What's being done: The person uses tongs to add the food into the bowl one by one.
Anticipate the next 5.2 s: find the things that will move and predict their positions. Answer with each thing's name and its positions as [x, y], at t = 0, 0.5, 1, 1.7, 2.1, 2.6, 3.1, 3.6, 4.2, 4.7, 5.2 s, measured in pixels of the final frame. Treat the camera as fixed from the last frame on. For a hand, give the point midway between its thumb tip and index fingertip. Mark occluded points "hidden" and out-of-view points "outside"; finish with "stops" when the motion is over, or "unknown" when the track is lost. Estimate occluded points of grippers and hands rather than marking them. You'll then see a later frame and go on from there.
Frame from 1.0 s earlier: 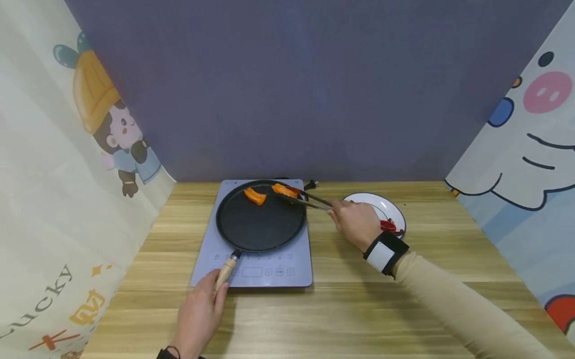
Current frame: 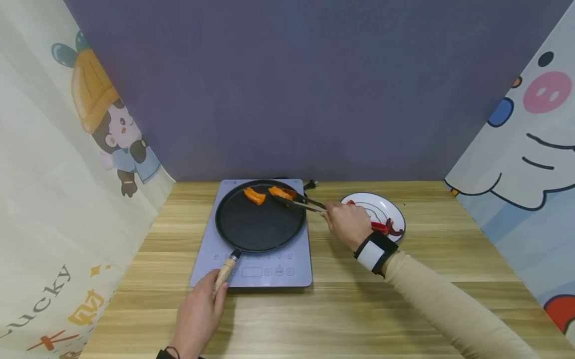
metal tongs with red loop: [317, 206] [315, 206] [314, 206] [315, 206] [319, 209] [323, 213] [332, 214] [344, 212] [367, 215] [380, 221] [385, 224]
right hand: [330, 216] [328, 214] [326, 214] [325, 212] [331, 217] [335, 222] [345, 223] [360, 224] [382, 228] [393, 234] [400, 235]

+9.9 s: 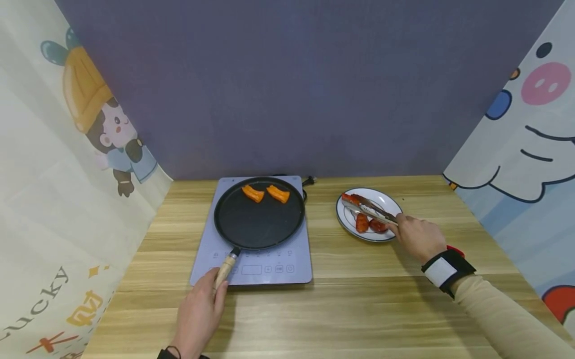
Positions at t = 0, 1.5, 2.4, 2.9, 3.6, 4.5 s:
red chicken wing: [349, 199] [350, 212] stops

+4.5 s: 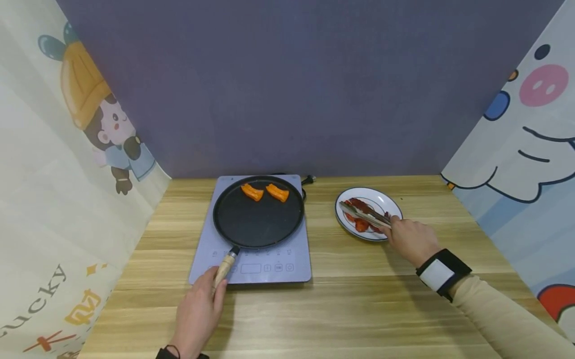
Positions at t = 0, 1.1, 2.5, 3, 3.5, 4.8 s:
metal tongs with red loop: [379, 220] [379, 220] [379, 220] [380, 220] [382, 215] [355, 206]
red chicken wing: [350, 211] [348, 206] [348, 202] [348, 202] [351, 197] [318, 188]
right hand: [395, 232] [396, 233] [394, 228] [396, 230] [399, 230] [373, 219]

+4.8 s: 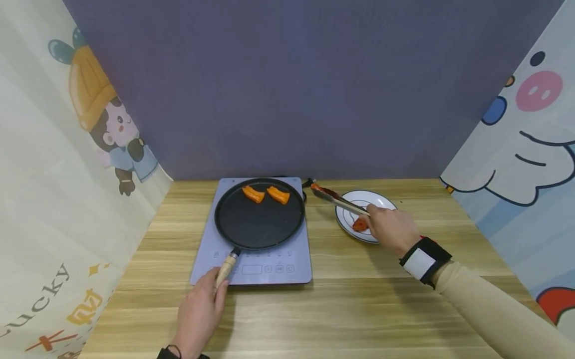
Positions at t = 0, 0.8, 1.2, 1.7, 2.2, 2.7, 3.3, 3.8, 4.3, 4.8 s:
metal tongs with red loop: [355, 207] [329, 204] [316, 206] [301, 212] [289, 212] [280, 210] [273, 211] [274, 211] stops
red chicken wing: [319, 189] [294, 191] [279, 193] [266, 201] [256, 204] [249, 206] [244, 207] stops
right hand: [373, 221] [347, 215] [336, 216] [319, 222] [306, 221] [293, 216] [286, 216] [286, 216] [289, 219] [289, 221]

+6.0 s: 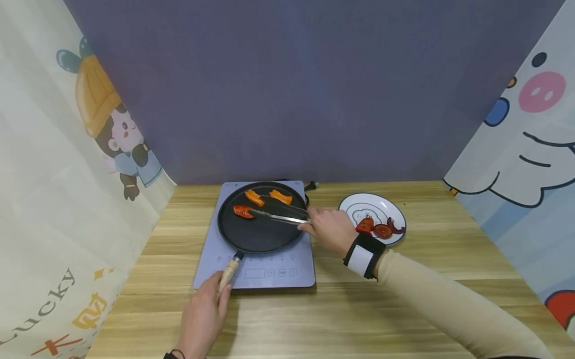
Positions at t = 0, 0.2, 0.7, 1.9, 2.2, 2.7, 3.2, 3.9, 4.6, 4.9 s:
metal tongs with red loop: [296, 215] [303, 216] [324, 214] [381, 220] [393, 223] [411, 230] [424, 235] [420, 234] [415, 231] [427, 232]
right hand: [309, 224] [315, 224] [338, 225] [398, 236] [410, 238] [430, 247] [444, 255] [440, 253] [436, 250] [446, 251]

